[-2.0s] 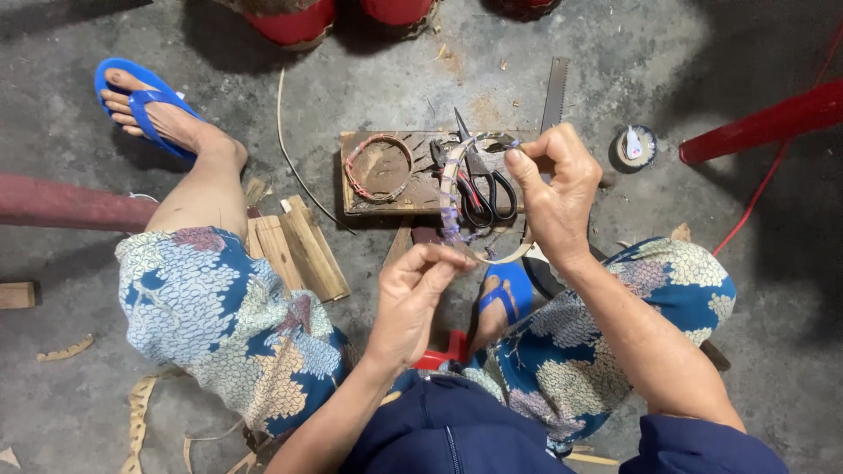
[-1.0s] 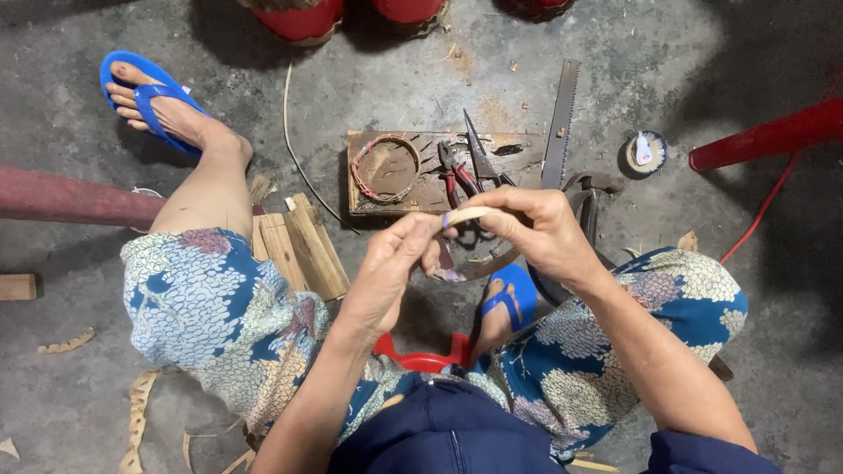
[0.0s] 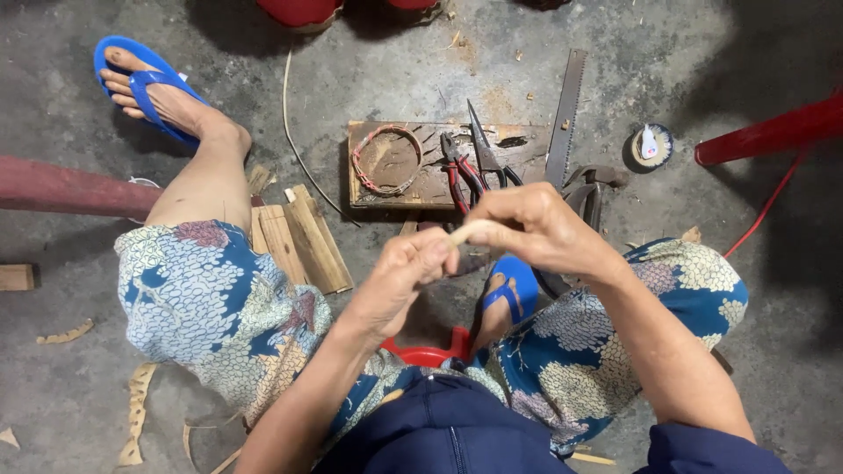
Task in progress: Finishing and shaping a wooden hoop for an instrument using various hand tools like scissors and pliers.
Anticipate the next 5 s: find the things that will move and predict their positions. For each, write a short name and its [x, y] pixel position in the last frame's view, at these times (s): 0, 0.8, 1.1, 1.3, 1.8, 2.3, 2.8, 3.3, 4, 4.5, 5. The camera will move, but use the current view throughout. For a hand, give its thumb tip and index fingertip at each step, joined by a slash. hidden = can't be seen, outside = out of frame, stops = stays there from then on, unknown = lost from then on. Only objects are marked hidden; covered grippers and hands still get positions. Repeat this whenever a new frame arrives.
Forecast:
pale wooden hoop with purple binding: [464, 246] [417, 208] [414, 151] [407, 140] [389, 156] [388, 157] [387, 157] [392, 156] [389, 147] [389, 109] [417, 126]
large black-handled scissors: [487, 158] [487, 158] [487, 158] [487, 158] [487, 158] [487, 158] [487, 158] [487, 158] [487, 158] [495, 127] [485, 137]
left hand: [445, 241]/[454, 269] [343, 178]/[349, 198] [368, 156]/[385, 161] [364, 154]/[369, 148] [354, 173]/[349, 165] [361, 181]/[351, 168] [370, 182]/[350, 169] [360, 185]/[340, 172] [422, 165]/[410, 142] [411, 130]/[411, 112] [409, 143]/[402, 107]
right hand: [469, 231]/[463, 237] [452, 190]/[445, 188] [440, 160]/[445, 174] [434, 144]/[437, 146] [415, 153]/[415, 135] [412, 155]/[412, 129] [411, 141]/[420, 122] [584, 134]/[584, 130] [459, 163]/[475, 144] [489, 166]/[505, 156] [489, 190]/[510, 171]

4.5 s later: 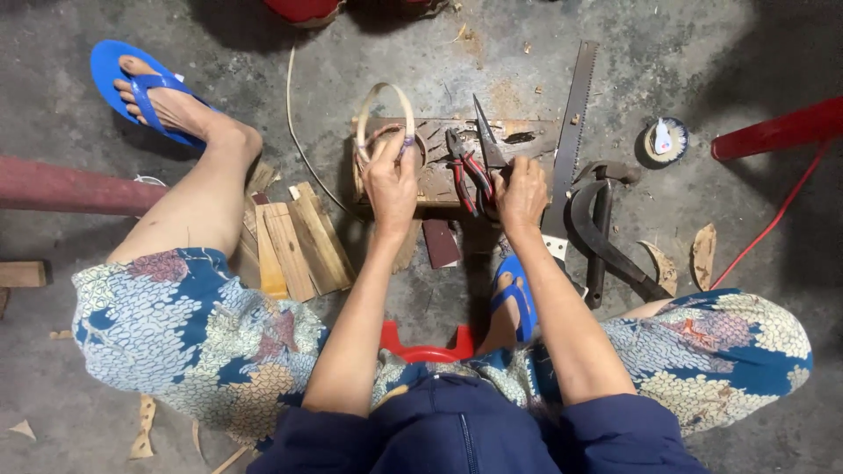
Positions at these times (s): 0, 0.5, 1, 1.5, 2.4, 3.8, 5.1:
pale wooden hoop with purple binding: [385, 126] [406, 163] [406, 175] [425, 181] [415, 180] [426, 212] [410, 205]
large black-handled scissors: [494, 158] [491, 157] [564, 134] [555, 170] [579, 182] [547, 269] [493, 254]
left hand: [409, 149]/[408, 130] [396, 186]/[389, 143] [387, 197]/[387, 160] [417, 216]/[410, 176] [402, 217]/[392, 173] [407, 195]/[413, 194] [457, 213]/[459, 217]
right hand: [495, 176]/[512, 167] [495, 200]/[518, 180] [504, 158]/[524, 164] [448, 207]/[486, 196] [461, 214]/[499, 202] [511, 273]/[549, 257] [479, 284]/[533, 262]

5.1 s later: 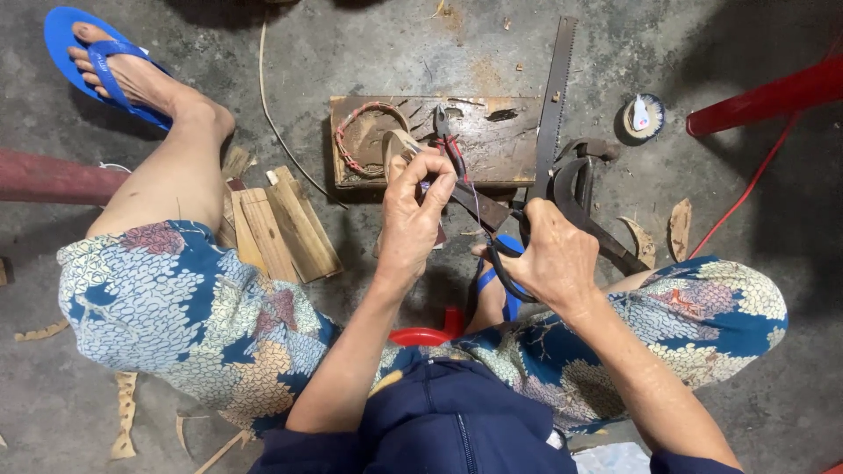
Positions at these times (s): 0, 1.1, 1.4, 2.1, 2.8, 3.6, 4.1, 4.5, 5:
pale wooden hoop with purple binding: [408, 169] [417, 160] [411, 154] [473, 147] [458, 146] [449, 138] [431, 133] [401, 146] [381, 116]
large black-handled scissors: [493, 216] [497, 135] [497, 133] [483, 123] [483, 123] [483, 123] [483, 123] [490, 129] [497, 122]
left hand: [456, 174]/[458, 179] [367, 140]/[376, 100] [349, 136]/[358, 99] [386, 150]/[407, 134] [403, 165]/[407, 146] [445, 186]/[441, 141] [421, 165]/[417, 130] [379, 160]/[394, 133] [355, 145]/[347, 116]
right hand: [476, 252]/[528, 229] [496, 162]/[524, 156] [497, 168]/[522, 152] [492, 128]/[485, 133] [521, 109]/[538, 79] [449, 166]/[452, 169] [504, 137]/[519, 127] [501, 176]/[521, 157] [481, 165]/[502, 167]

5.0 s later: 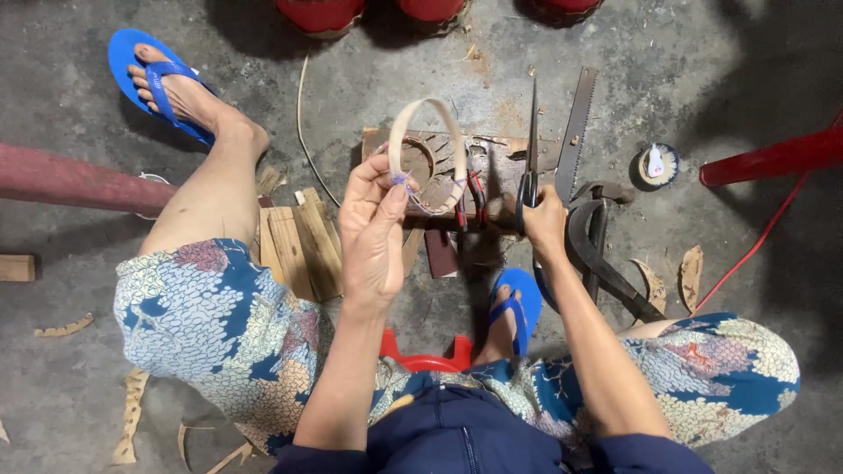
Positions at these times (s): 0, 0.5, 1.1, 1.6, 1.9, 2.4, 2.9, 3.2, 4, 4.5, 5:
pale wooden hoop with purple binding: [428, 157] [437, 151] [430, 161] [424, 159] [427, 151] [441, 170] [438, 170] [437, 177] [430, 185] [413, 168] [309, 150]
large black-handled scissors: [531, 165] [472, 247] [481, 231] [501, 228] [499, 230] [511, 227] [508, 224] [501, 233] [493, 236] [549, 167] [500, 162]
left hand: [402, 183]/[395, 153] [397, 182]/[393, 163] [416, 193]/[408, 173] [403, 185]/[397, 172] [415, 187]/[408, 175] [412, 189]/[407, 177] [421, 193]/[413, 179] [426, 201]/[416, 186] [423, 197]/[412, 186] [365, 175]/[362, 164] [259, 164]/[261, 155]
right hand: [504, 199]/[524, 201] [465, 295]/[494, 263] [460, 268]/[509, 229] [473, 264]/[520, 230] [475, 269]/[519, 231] [501, 248]/[553, 216] [499, 241]/[546, 216] [492, 256]/[535, 231] [479, 256]/[523, 246] [534, 197]/[563, 199] [493, 181]/[506, 166]

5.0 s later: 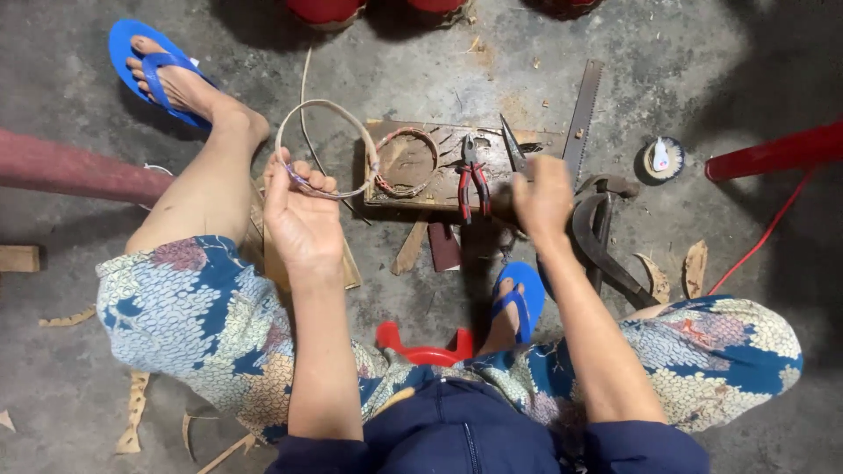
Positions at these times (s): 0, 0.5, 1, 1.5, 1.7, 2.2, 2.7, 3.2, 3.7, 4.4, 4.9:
pale wooden hoop with purple binding: [327, 149] [339, 150] [500, 190] [547, 230] [552, 247] [548, 248] [521, 247] [515, 252] [529, 293] [555, 316] [367, 166]
bamboo hoop with red binding: [404, 162] [443, 146] [612, 201] hidden hidden outside [760, 318] [699, 398] outside outside [768, 348]
large black-handled scissors: [518, 163] [538, 176] stops
left hand: [277, 163]/[279, 153] [304, 151]/[310, 143] [444, 178]/[452, 175] [485, 204]/[496, 223] [492, 216]/[497, 245] [474, 195]/[491, 235] [456, 188]/[482, 210] [443, 194]/[477, 201] [473, 244]/[465, 200] [466, 242]/[468, 202] [340, 145]/[334, 139]
right hand: [510, 182]/[523, 168] [454, 195]/[460, 186] [505, 244]/[523, 217] [564, 230]/[563, 207] [572, 228]/[561, 213] [561, 221]/[559, 203] [530, 215]/[537, 191] [537, 213]/[540, 191] [543, 240]/[549, 218] [557, 251]/[567, 224] [579, 197]/[585, 176]

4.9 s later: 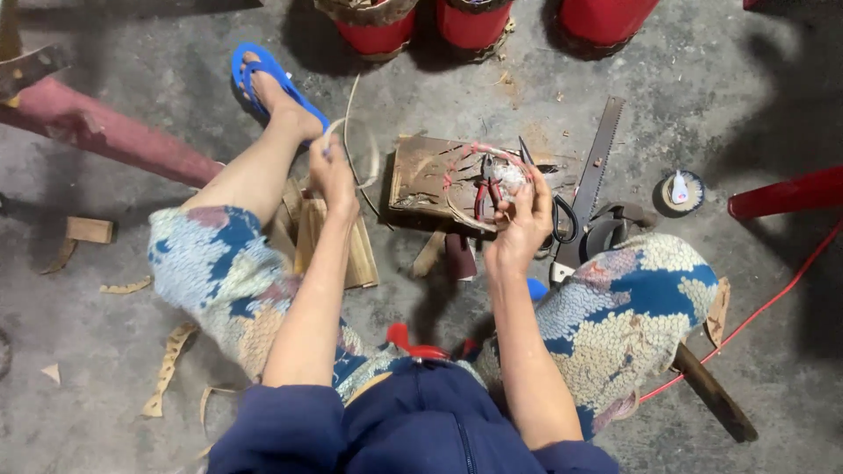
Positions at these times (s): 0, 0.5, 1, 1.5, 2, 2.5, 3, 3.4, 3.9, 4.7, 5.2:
pale wooden hoop with purple binding: [350, 153] [347, 123] stops
bamboo hoop with red binding: [487, 187] [475, 177] [484, 184] [493, 209] [480, 185] [480, 180] [494, 161] [472, 174] [433, 159] [402, 121] [404, 111]
large black-handled scissors: [547, 198] [547, 198] [547, 198] [547, 198] [547, 198] [547, 198] [547, 198] [547, 198] [531, 187] [504, 213] [468, 239]
left hand: [338, 141]/[334, 137] [335, 137]/[315, 141] [464, 139]/[466, 170] [476, 182]/[478, 212] [430, 148]/[458, 166] [418, 155]/[426, 191] [451, 156]/[472, 159] [470, 174]/[472, 183] [431, 157]/[442, 151] [420, 150]/[412, 124] [418, 145]/[400, 102]
right hand: [530, 184]/[537, 166] [515, 173]/[521, 162] [531, 178]/[532, 163] [545, 189]/[539, 175] [552, 188]/[514, 178] [562, 189]/[517, 174] [482, 198]/[490, 191] [503, 182]/[500, 190] [527, 213]/[548, 195] [465, 225]/[469, 232] [444, 263]/[480, 248]

